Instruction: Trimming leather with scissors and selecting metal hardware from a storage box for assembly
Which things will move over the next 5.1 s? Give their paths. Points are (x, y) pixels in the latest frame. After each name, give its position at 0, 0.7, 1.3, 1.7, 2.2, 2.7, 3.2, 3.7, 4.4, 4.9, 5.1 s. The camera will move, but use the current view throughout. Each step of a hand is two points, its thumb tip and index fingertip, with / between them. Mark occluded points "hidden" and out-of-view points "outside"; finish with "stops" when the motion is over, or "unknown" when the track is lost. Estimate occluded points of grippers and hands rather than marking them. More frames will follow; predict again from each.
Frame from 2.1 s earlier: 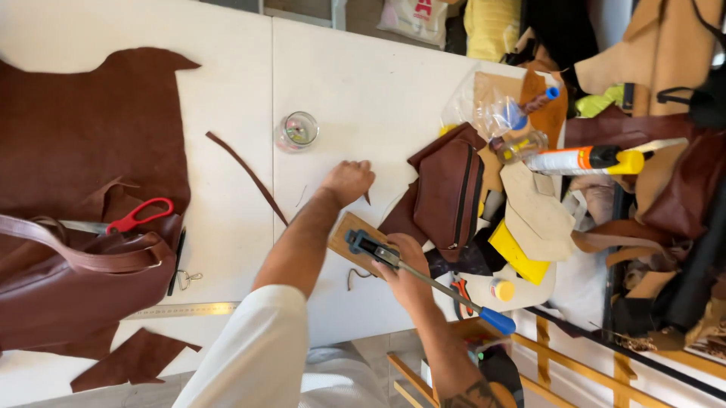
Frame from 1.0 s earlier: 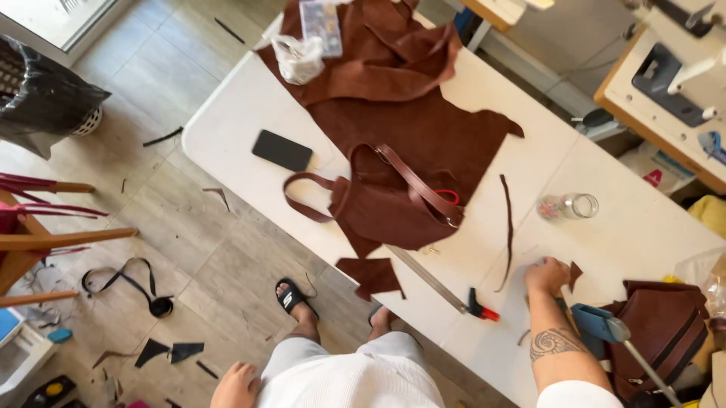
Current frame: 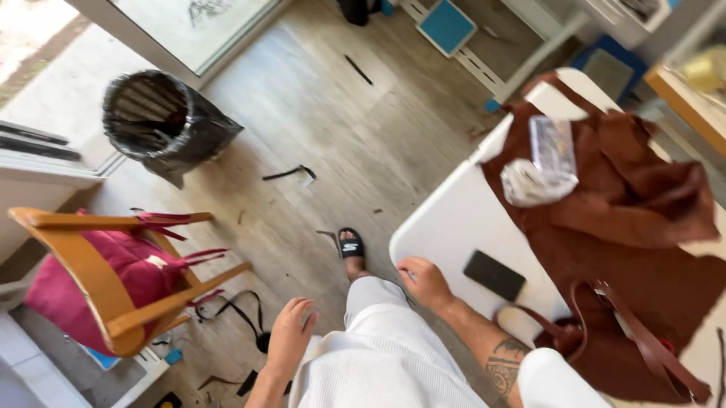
compartment hardware box with clear lid: hidden hidden outside outside outside outside outside outside outside (604, 37) (573, 60)
left hand: (316, 313)/(315, 303) (276, 72)/(282, 73) outside outside outside/(598, 2) outside/(592, 10) outside outside outside outside/(595, 9) outside/(609, 10)
right hand: (403, 272)/(398, 269) (406, 134)/(400, 135) (473, 74)/(469, 79) (521, 72)/(519, 72) (592, 17)/(590, 16) (628, 43)/(625, 39) outside outside outside outside/(644, 6) outside/(586, 17)

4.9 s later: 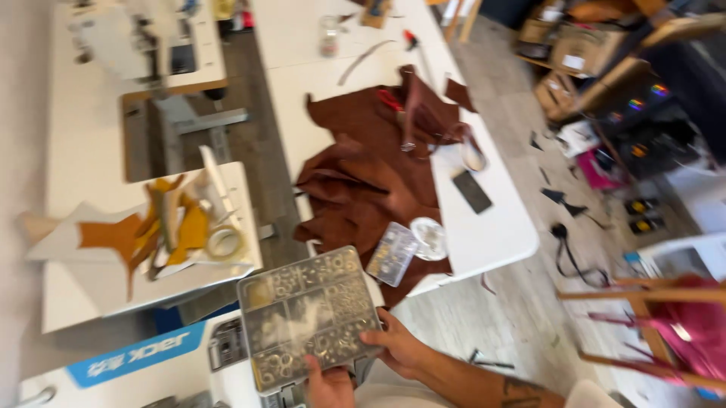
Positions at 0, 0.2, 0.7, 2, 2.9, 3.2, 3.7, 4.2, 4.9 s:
compartment hardware box with clear lid: (310, 317) (379, 309) (538, 307) (599, 100) (456, 55) (440, 41) (414, 34) (421, 56) (408, 63)
red and black torch lighter: (410, 41) (410, 41) (410, 41) (410, 41) (413, 33) (404, 12) outside outside hidden
left hand: (305, 357)/(316, 348) (381, 341)/(367, 331) (546, 296)/(530, 286) (641, 82)/(612, 88) (417, 53)/(408, 39) (411, 30)/(399, 28) outside outside (446, 52)/(448, 65)
right hand: (362, 335)/(360, 316) (437, 364)/(429, 331) (645, 281)/(593, 281) (662, 78)/(636, 78) (482, 16)/(474, 17) outside/(443, 1) outside/(428, 10) (423, 15)/(426, 14) (428, 24)/(432, 26)

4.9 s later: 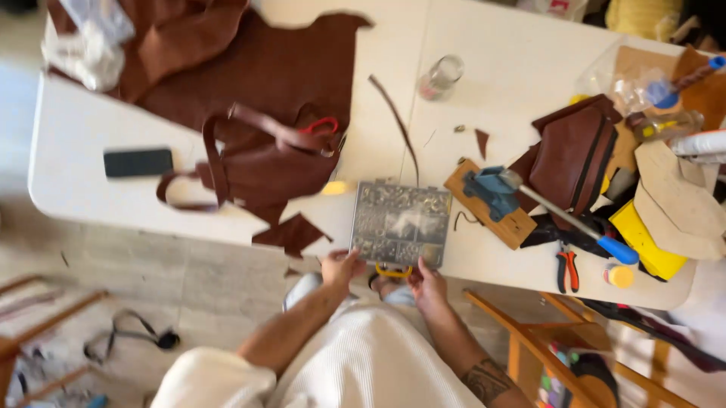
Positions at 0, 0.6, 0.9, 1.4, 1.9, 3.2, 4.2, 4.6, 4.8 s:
round brass press die: hidden hidden hidden hidden hidden hidden (424, 229) (458, 223) (464, 237)
left hand: (356, 248)/(347, 250) (354, 251)/(340, 254) (356, 257)/(344, 262) (373, 143)/(377, 149) (370, 180)/(347, 154) (383, 233)/(384, 234) (383, 249)/(387, 228) (402, 228)/(402, 192) (401, 221)/(410, 216)
right hand: (419, 255)/(419, 264) (417, 258)/(420, 271) (418, 261)/(419, 276) (461, 237)/(459, 240) (435, 262)/(439, 252) (441, 236)/(439, 230) (425, 233)/(424, 225) (460, 229)/(462, 224) (464, 241)/(467, 237)

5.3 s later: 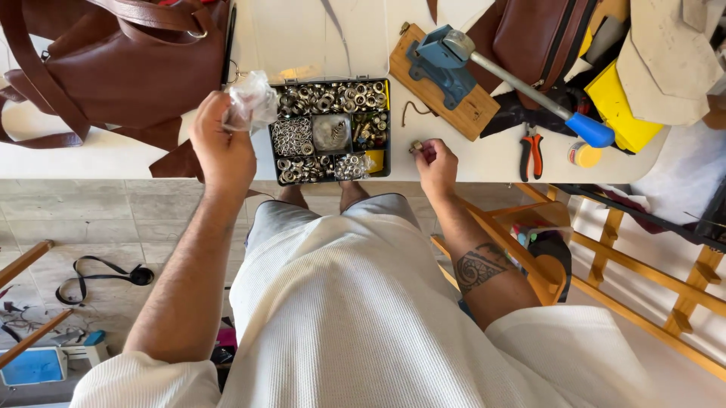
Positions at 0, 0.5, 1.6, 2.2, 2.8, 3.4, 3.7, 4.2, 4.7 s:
small clear plastic bag: (252, 102) (286, 119) (280, 133) (288, 140) (329, 130) (332, 137) (328, 144) (322, 138) (312, 135)
round brass press die: (416, 147) (420, 147) (405, 116) stops
small metal fitting: hidden hidden hidden hidden (408, 149) (406, 145) (333, 188) hidden hidden
left hand: (239, 106)/(245, 120) (277, 121)/(274, 136) (280, 134)/(273, 149) (288, 141)/(278, 155) (327, 142)/(332, 143) (334, 186)/(340, 148) (313, 166)/(348, 176) (339, 168)/(352, 153) (319, 163)/(334, 154)
right hand: (414, 153)/(422, 147) (412, 153)/(422, 141) (375, 137)/(379, 138) (376, 135)/(377, 136) (409, 142)/(411, 140) (408, 153)/(403, 138) (340, 207)/(335, 186) (377, 140)/(387, 118) (383, 138)/(378, 129)

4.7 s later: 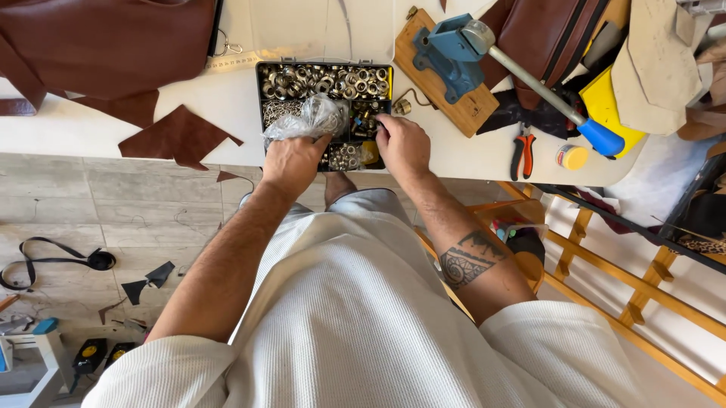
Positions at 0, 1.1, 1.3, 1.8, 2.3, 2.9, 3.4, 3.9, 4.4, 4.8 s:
small brass stud: hidden (388, 111) (411, 117) (385, 138) hidden hidden hidden hidden hidden hidden
left hand: (311, 150)/(328, 142) (310, 151)/(327, 141) (313, 154)/(329, 142) (334, 179)/(343, 150) (350, 144)/(365, 141) (345, 165)/(356, 164) (351, 141)/(355, 144) (345, 145)/(348, 153) (338, 152)/(342, 163) (340, 157)/(347, 161)
right hand: (381, 129)/(376, 119) (391, 111)/(392, 105) (418, 117)/(418, 109) (385, 140)/(387, 135) (382, 136)/(382, 131) (378, 134)/(372, 111) (379, 155)/(383, 162) (382, 161)/(373, 141) (392, 167)/(387, 127) (379, 167)/(373, 138)

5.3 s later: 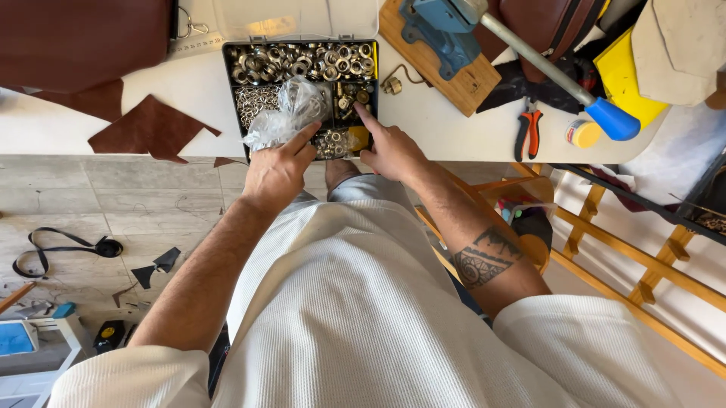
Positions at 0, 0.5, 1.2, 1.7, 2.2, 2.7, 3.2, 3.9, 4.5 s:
slim metal press die: hidden hidden hidden (398, 112) (396, 138) (374, 127) (357, 109) hidden hidden
left hand: (299, 152)/(306, 161) (293, 152)/(301, 162) (292, 151)/(300, 162) (302, 151)/(306, 160) (334, 139)/(348, 137) (333, 135)/(351, 109) (324, 143)/(329, 95) (338, 124)/(350, 104) (319, 123)/(330, 123)
right hand: (366, 156)/(357, 108) (360, 123)/(340, 97) (342, 117)/(346, 115) (401, 120)/(401, 115) (399, 147)/(399, 131) (376, 137)/(375, 118) (364, 116)/(358, 103) (328, 135)/(331, 119) (362, 128)/(358, 119)

